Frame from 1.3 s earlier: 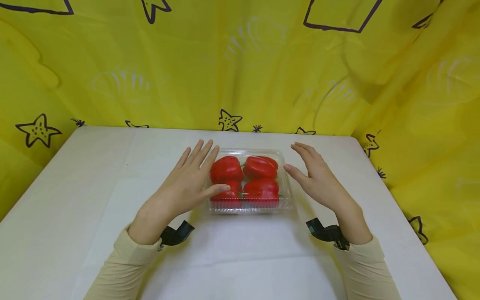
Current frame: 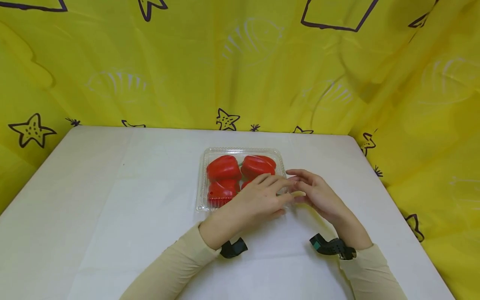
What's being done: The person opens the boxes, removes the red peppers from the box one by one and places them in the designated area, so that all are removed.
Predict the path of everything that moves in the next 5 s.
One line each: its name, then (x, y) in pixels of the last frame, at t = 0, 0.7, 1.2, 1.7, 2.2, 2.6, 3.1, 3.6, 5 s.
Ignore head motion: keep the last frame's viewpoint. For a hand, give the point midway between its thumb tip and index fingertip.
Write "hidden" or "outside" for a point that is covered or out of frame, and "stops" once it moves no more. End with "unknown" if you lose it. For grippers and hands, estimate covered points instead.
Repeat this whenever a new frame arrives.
left hand: (294, 205) (295, 206) (293, 203) (293, 200) (295, 197) (296, 194) (289, 193) (265, 197) (218, 188)
right hand: (294, 178) (291, 187) (291, 190) (292, 190) (291, 189) (294, 186) stops

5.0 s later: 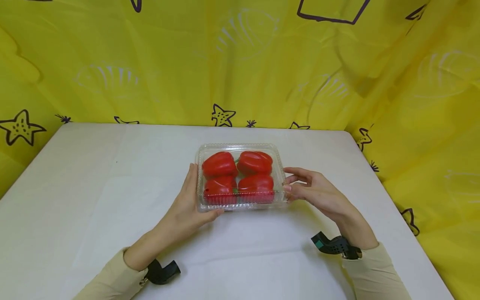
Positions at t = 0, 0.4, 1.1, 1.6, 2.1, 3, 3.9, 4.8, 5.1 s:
left hand: (214, 185) (211, 184) (205, 182) (204, 178) (211, 179) (208, 190) unknown
right hand: (288, 180) (287, 180) (289, 181) (290, 172) (296, 163) (302, 127) (286, 141) (286, 147) (284, 150)

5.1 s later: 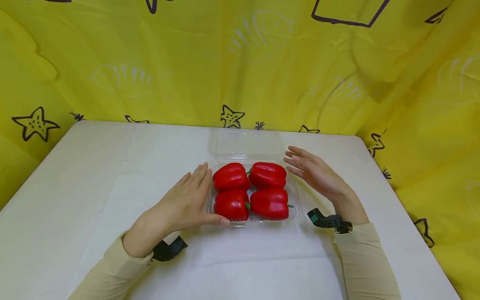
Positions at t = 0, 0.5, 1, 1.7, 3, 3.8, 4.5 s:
right hand: (294, 153) (293, 155) (285, 159) (270, 173) (267, 174) (271, 173) (273, 170)

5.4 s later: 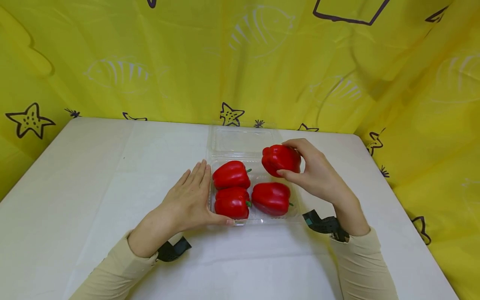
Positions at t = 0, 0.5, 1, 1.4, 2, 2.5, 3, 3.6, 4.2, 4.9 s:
red bell pepper: (281, 161) (296, 154) (307, 151) (309, 151) (309, 156) stops
right hand: (285, 160) (299, 153) (310, 149) (313, 148) (312, 153) (311, 156) (313, 155) (312, 156) (312, 156) (292, 158)

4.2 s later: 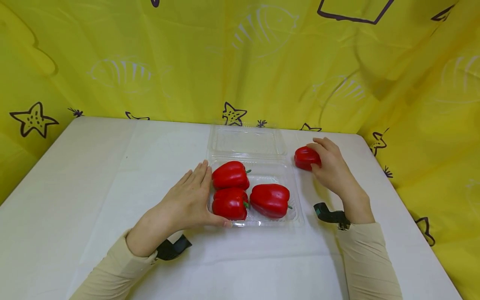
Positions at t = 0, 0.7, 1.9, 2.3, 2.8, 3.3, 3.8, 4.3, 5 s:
right hand: (315, 156) (294, 158) (271, 181) (269, 189) (267, 196) (265, 202) (266, 200) (267, 198) (269, 194)

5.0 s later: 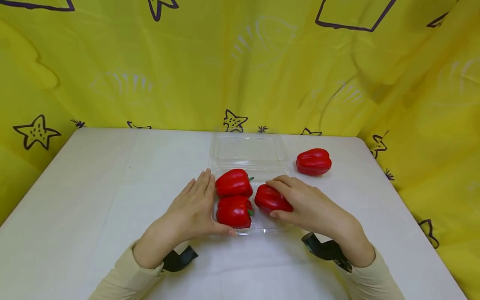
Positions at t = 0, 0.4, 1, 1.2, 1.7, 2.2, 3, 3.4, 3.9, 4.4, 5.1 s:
red bell pepper: (274, 200) (277, 196) (282, 188) (285, 184) (293, 177) (307, 167) (327, 158) (335, 157) (345, 154) (348, 155) (351, 157)
right hand: (273, 200) (276, 197) (282, 188) (286, 184) (294, 176) (309, 169) (328, 158) (335, 156) (347, 156) (352, 156) (353, 158)

